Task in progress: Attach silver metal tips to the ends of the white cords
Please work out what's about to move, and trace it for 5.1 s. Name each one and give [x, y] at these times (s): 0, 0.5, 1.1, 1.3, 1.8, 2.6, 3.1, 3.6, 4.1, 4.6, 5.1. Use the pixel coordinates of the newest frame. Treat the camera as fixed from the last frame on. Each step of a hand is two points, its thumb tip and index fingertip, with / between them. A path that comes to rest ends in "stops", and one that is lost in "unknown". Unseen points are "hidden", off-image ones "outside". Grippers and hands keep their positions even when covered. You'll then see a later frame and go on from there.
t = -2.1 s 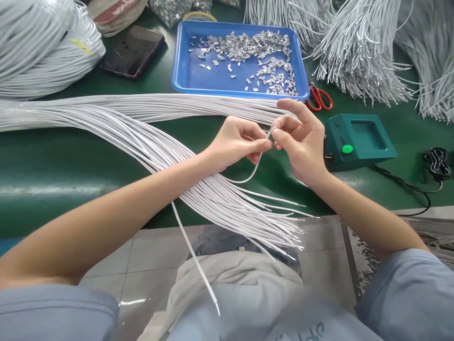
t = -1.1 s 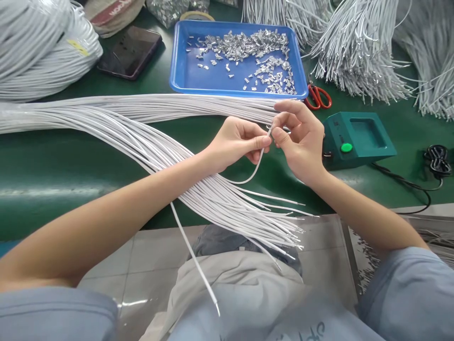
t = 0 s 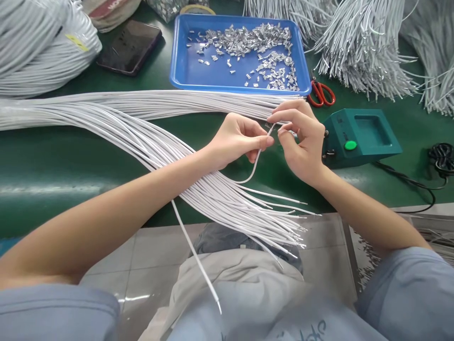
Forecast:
white cord: [250, 176] [251, 175] [251, 175] [252, 176] [251, 176] [249, 175] [244, 174] [243, 168] [249, 172] stops
green box device with clip and button: [363, 135] [363, 135] [363, 135] [363, 135] [363, 135] [363, 135] [363, 135] [363, 135] [351, 147] [343, 149] [336, 150]
left hand: [288, 146]/[266, 145] [287, 140]/[264, 142] [286, 140]/[267, 141] [287, 140]/[268, 143] [283, 134]/[268, 150] [263, 134]/[266, 145] [264, 137]/[267, 145] [255, 130]/[260, 140] [263, 139]/[269, 127] [266, 137]/[266, 128] [265, 139]/[264, 131]
right hand: [276, 126]/[265, 129] [273, 125]/[274, 131] [269, 123]/[271, 132] [271, 125]/[273, 136] [269, 126]/[275, 135] [271, 127]/[262, 112] [270, 126]/[264, 138] [262, 132]/[263, 140] [308, 135]/[301, 128] [297, 139]/[296, 144] [286, 138]/[286, 142]

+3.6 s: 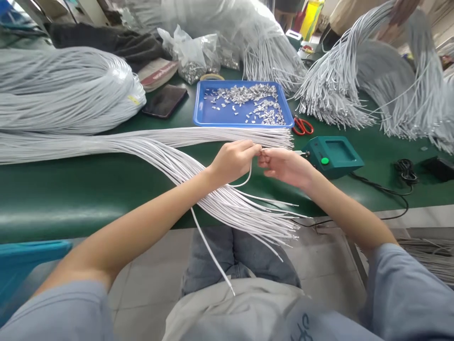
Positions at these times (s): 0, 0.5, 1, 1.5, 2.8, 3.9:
green box device with clip and button: [335, 156] [328, 162] [322, 164] [317, 165] [326, 159] [326, 159]
left hand: [255, 153]/[259, 159] [261, 159]/[265, 150] [263, 157]/[263, 151] [262, 159]/[262, 153] [270, 161]/[268, 145] [266, 158]/[266, 145]
right hand: [260, 153]/[261, 159] [296, 155]/[290, 150] [288, 159]/[288, 162] [279, 158]/[280, 161] [283, 140]/[275, 133] [269, 145]/[263, 134]

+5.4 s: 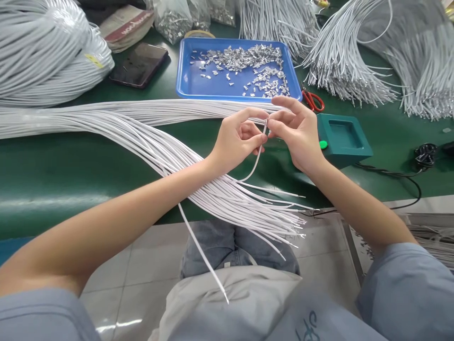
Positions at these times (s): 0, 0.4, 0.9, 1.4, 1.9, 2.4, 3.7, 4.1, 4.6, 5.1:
white cord: hidden hidden hidden hidden hidden hidden hidden hidden [199, 132] [239, 171]
green box device with clip and button: [341, 140] [341, 140] [338, 146] [338, 145] [335, 143] [333, 144] [339, 141] stops
left hand: [270, 140]/[272, 120] [271, 141]/[275, 121] [267, 141]/[275, 126] [268, 145]/[276, 128] [266, 146]/[274, 130] [268, 146]/[275, 131] [269, 164]/[260, 169] [217, 118]/[222, 126] [260, 145]/[257, 148] [268, 130]/[268, 139]
right hand: [266, 119]/[265, 102] [274, 125]/[268, 102] [290, 143]/[290, 137] [290, 140]/[295, 143] [291, 140]/[296, 144] [285, 135]/[290, 138] unknown

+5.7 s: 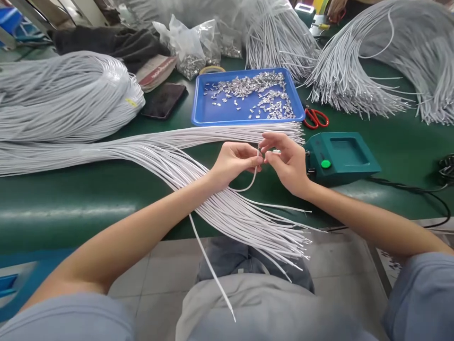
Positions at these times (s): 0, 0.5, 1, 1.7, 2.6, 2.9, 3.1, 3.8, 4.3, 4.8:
left hand: [271, 163]/[261, 160] [277, 168]/[259, 164] [280, 171]/[261, 167] [277, 166]/[260, 164] [275, 160]/[266, 165] [275, 164]/[265, 165] [276, 165]/[267, 165] [273, 153]/[266, 161] [272, 152]/[265, 159] [275, 159]/[266, 161]
right hand: [265, 153]/[261, 138] [264, 151]/[261, 138] [265, 154]/[264, 143] [262, 153]/[263, 142] [258, 150]/[261, 132] [260, 153]/[266, 137] [261, 151]/[264, 139] [267, 146]/[258, 144] [268, 141]/[263, 149] [262, 142]/[268, 154]

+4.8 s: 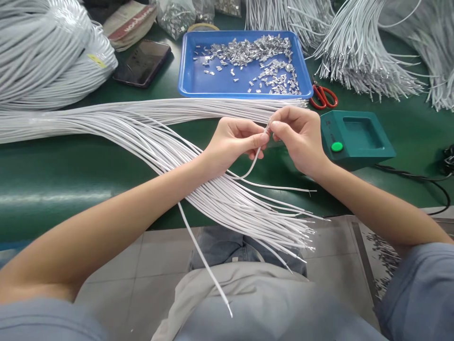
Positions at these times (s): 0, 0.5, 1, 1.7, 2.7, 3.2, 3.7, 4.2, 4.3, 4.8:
white cord: [249, 171] [249, 171] [248, 170] [248, 170] [245, 165] [242, 166] [238, 162] [251, 166] [255, 164] [256, 162]
green box device with clip and button: [355, 139] [355, 139] [355, 139] [355, 139] [355, 139] [355, 139] [355, 139] [350, 149] stops
left hand: [282, 137]/[268, 142] [281, 133]/[268, 143] [278, 127]/[266, 140] [277, 131]/[264, 139] [263, 125]/[261, 134] [261, 130]/[263, 137] [257, 126]/[258, 132] [274, 141]/[278, 127] [277, 141]/[280, 128] [276, 142]/[276, 130]
right hand: [265, 117]/[270, 134] [260, 123]/[269, 135] [264, 119]/[265, 126] [262, 126]/[264, 134] [275, 121]/[272, 126] [270, 123]/[262, 129] [260, 121]/[265, 134] [292, 142]/[290, 135] [291, 143]/[294, 139] [292, 138]/[299, 142]

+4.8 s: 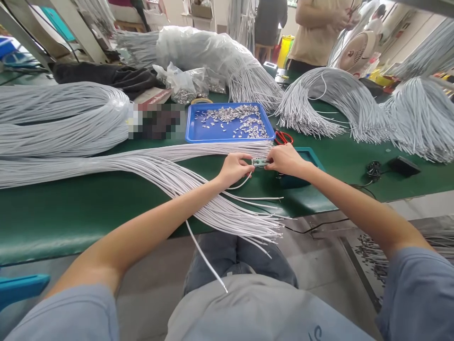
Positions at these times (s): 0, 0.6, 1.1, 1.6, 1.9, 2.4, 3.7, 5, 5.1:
white cord: hidden hidden hidden hidden hidden [205, 175] [235, 188] stops
left hand: [255, 168]/[255, 160] [255, 169]/[255, 162] [258, 177]/[263, 167] [217, 158]/[217, 162] [210, 153]/[214, 156] [260, 204]/[253, 203] [246, 161]/[244, 166] stops
right hand: [266, 165]/[272, 167] [270, 151]/[267, 153] [275, 146]/[266, 146] [241, 194]/[247, 201] [234, 197]/[236, 204] [233, 194]/[235, 199] [240, 159]/[240, 156] [247, 154]/[242, 150] [246, 154]/[242, 148]

